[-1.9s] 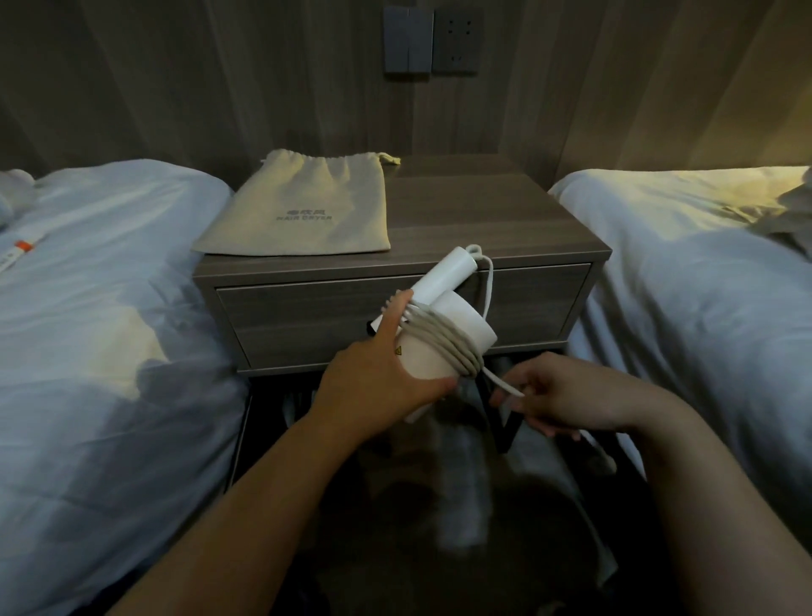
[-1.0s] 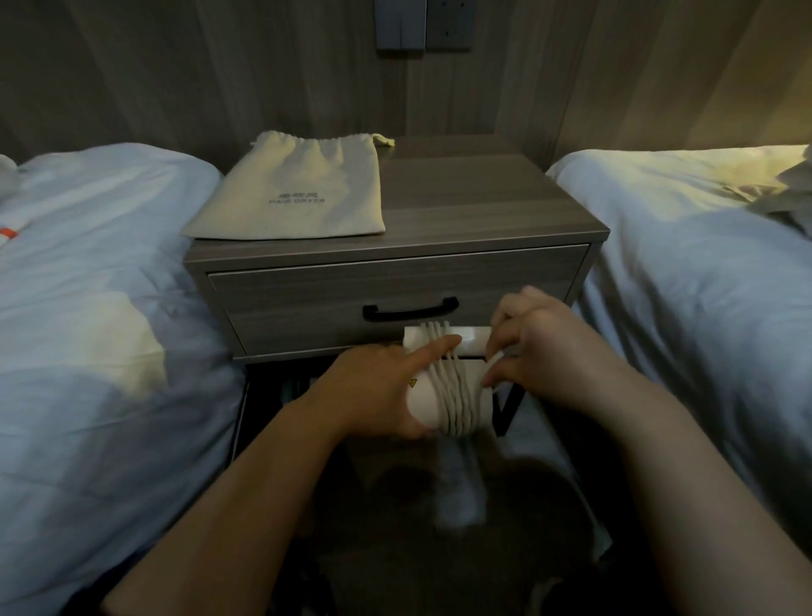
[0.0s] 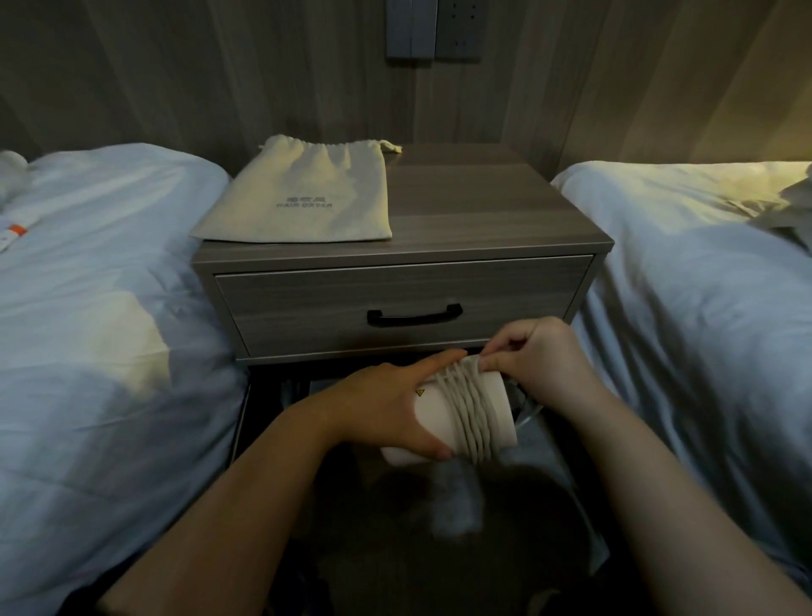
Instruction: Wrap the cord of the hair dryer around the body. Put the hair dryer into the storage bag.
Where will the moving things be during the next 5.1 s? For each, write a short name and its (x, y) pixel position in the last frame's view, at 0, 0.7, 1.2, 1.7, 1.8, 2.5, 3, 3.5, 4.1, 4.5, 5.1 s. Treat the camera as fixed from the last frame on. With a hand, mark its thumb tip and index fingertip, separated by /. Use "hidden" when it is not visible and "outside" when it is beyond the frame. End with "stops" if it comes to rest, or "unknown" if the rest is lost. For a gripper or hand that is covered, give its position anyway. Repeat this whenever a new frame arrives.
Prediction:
white hair dryer with cord: (459, 409) (441, 397) (448, 398) (463, 402) (467, 400) (431, 230) (426, 130) (444, 138) (448, 139) (496, 127) (494, 146)
beige drawstring storage bag: (308, 194) (308, 194) (308, 194) (308, 194) (308, 194) (308, 194) (308, 194) (308, 194) (295, 184) (306, 164) (354, 168)
left hand: (450, 451)/(465, 341) (435, 429)/(436, 330) (436, 436)/(449, 328) (440, 437)/(483, 347) (439, 434)/(488, 345) (422, 208)/(339, 161) (414, 100)/(369, 81) (390, 177)/(355, 143) (362, 160)/(360, 163) (364, 165)/(370, 164) (368, 192)/(362, 200)
right hand: (472, 361)/(477, 358) (473, 438)/(440, 350) (460, 419)/(452, 334) (473, 405)/(475, 372) (481, 399)/(485, 366) (462, 225)/(470, 246) (447, 129)/(452, 169) (465, 148)/(456, 177) (466, 148)/(458, 176) (516, 135)/(494, 171) (516, 155)/(504, 189)

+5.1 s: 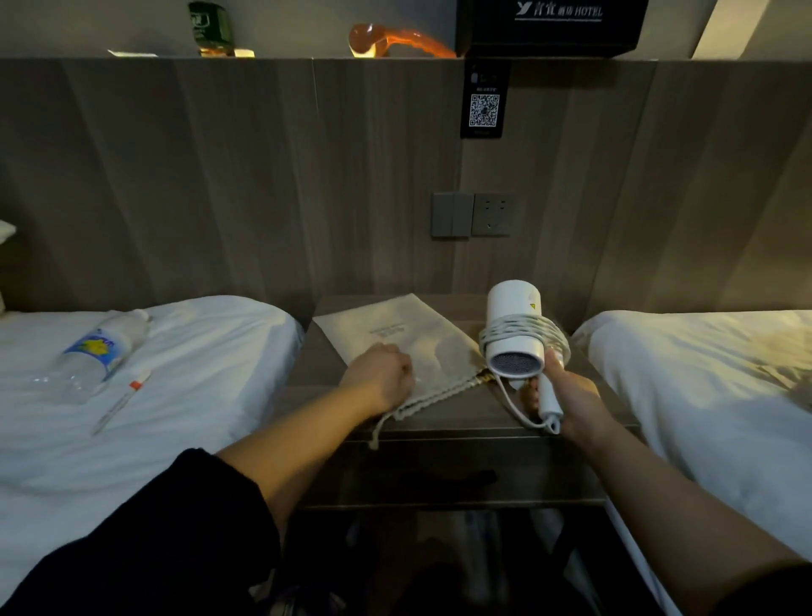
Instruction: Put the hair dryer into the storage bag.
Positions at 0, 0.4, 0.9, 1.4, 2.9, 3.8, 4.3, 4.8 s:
white hair dryer with cord: (521, 339) (516, 338) (492, 368) (488, 365) (495, 388) (495, 376) (503, 363) (492, 371)
beige drawstring storage bag: (402, 349) (400, 353) (385, 347) (414, 345) (426, 346) (452, 343) (454, 350) (450, 354)
left hand: (413, 371)/(407, 371) (440, 385)/(428, 403) (437, 329)/(430, 339) (479, 286)/(476, 297) (503, 330)/(503, 336) (444, 397)/(429, 390) (443, 409)/(435, 410) (457, 422)/(455, 426)
right hand: (541, 350)/(532, 374) (536, 355)/(520, 372) (513, 367)/(530, 375) (488, 365)/(513, 332) (503, 375)/(517, 386) (502, 360)/(488, 366) (499, 354)/(488, 352) (496, 357)/(488, 357)

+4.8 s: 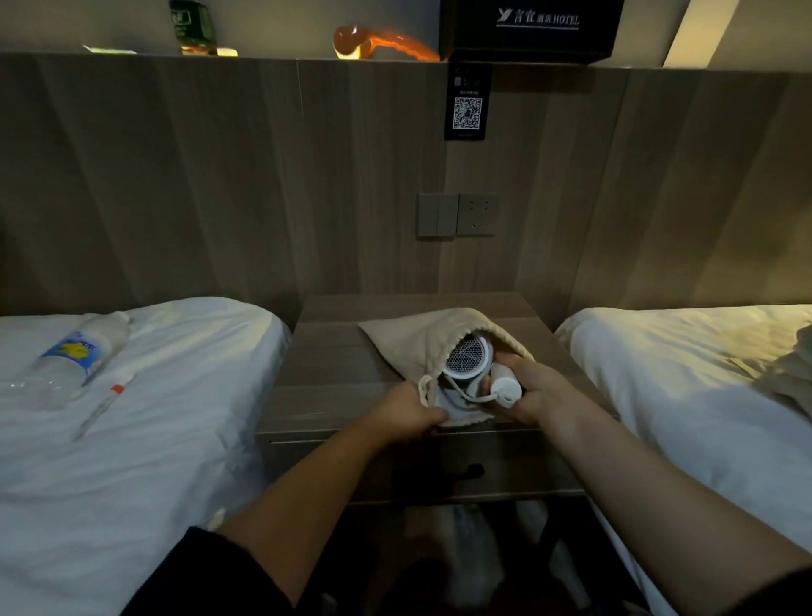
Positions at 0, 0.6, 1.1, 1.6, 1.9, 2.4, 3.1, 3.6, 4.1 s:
white hair dryer with cord: (478, 367) (454, 374) (454, 374) (452, 356) (451, 344) (449, 324) hidden hidden hidden
beige drawstring storage bag: (438, 351) (439, 343) (434, 344) (433, 338) (436, 341) (452, 316) (450, 294) (450, 305) (437, 318)
left hand: (445, 417)/(443, 421) (411, 382)/(399, 381) (404, 375)/(394, 389) (411, 378)/(398, 387) (401, 374)/(379, 389) (407, 283)/(395, 309) (372, 169)/(372, 192) (305, 198)/(320, 204) (346, 177)/(352, 198)
right hand: (483, 354)/(474, 354) (480, 369)/(475, 380) (452, 405)/(476, 333) (451, 369)/(467, 356) (484, 379)/(506, 348) (511, 285)/(521, 317) (522, 168)/(530, 204) (596, 175)/(580, 201) (468, 213)/(461, 182)

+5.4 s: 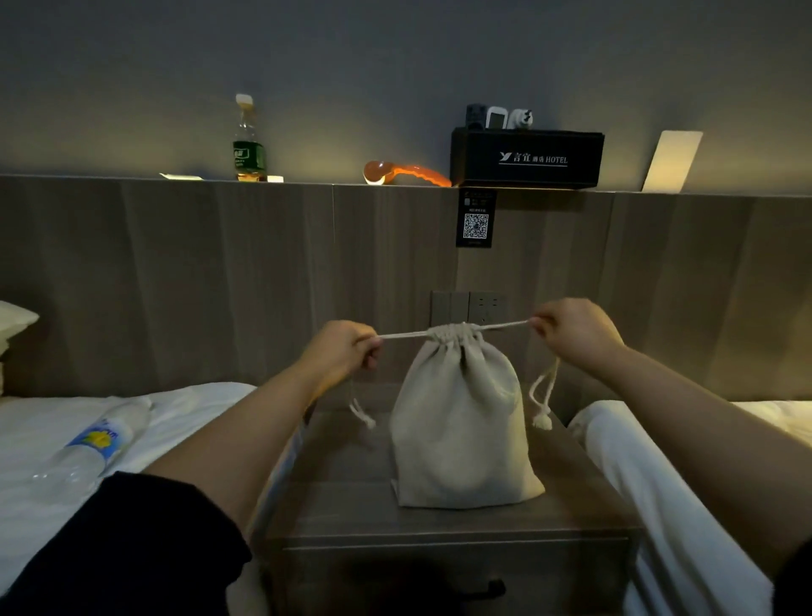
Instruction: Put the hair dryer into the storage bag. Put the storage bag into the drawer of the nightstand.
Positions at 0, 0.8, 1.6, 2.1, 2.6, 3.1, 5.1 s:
beige drawstring storage bag: (462, 422) (467, 452) (462, 476) (523, 573) outside outside (501, 581)
wooden nightstand drawer with black handle: (450, 580) (450, 580) (450, 580) (450, 580) (464, 602) outside outside
left hand: (379, 338)/(380, 358) (412, 375)/(412, 347) (420, 421)/(431, 433) (475, 482)/(484, 504) (470, 596)/(462, 601) (453, 565)/(458, 571) (453, 519)/(471, 545)
right hand: (530, 317)/(532, 332) (471, 373)/(465, 391) (471, 423)/(472, 441) (538, 472)/(538, 505) (631, 558)/(635, 590) (610, 553)/(591, 562) (586, 542)/(550, 569)

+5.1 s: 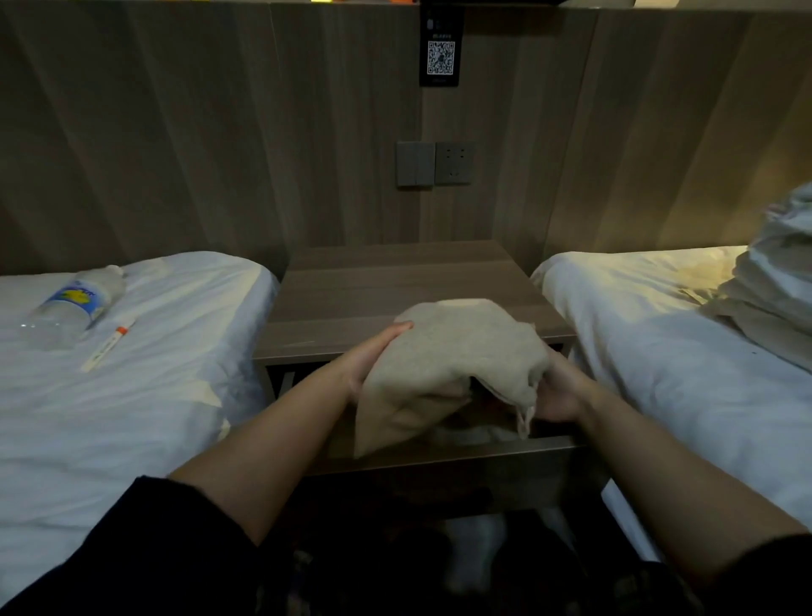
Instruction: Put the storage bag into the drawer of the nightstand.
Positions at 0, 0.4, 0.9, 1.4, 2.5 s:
beige drawstring storage bag: (449, 368) (444, 401) (421, 409) (416, 414) (419, 382)
wooden nightstand drawer with black handle: (438, 480) (438, 480) (438, 480) (438, 480) (429, 430)
left hand: (409, 326)/(424, 344) (413, 355)/(409, 375) (388, 376)/(370, 393) (373, 380)/(349, 382) (431, 403)/(419, 398)
right hand: (520, 336)/(489, 357) (505, 359)/(497, 383) (480, 380)/(493, 384) (477, 391)/(492, 362) (463, 401)/(464, 398)

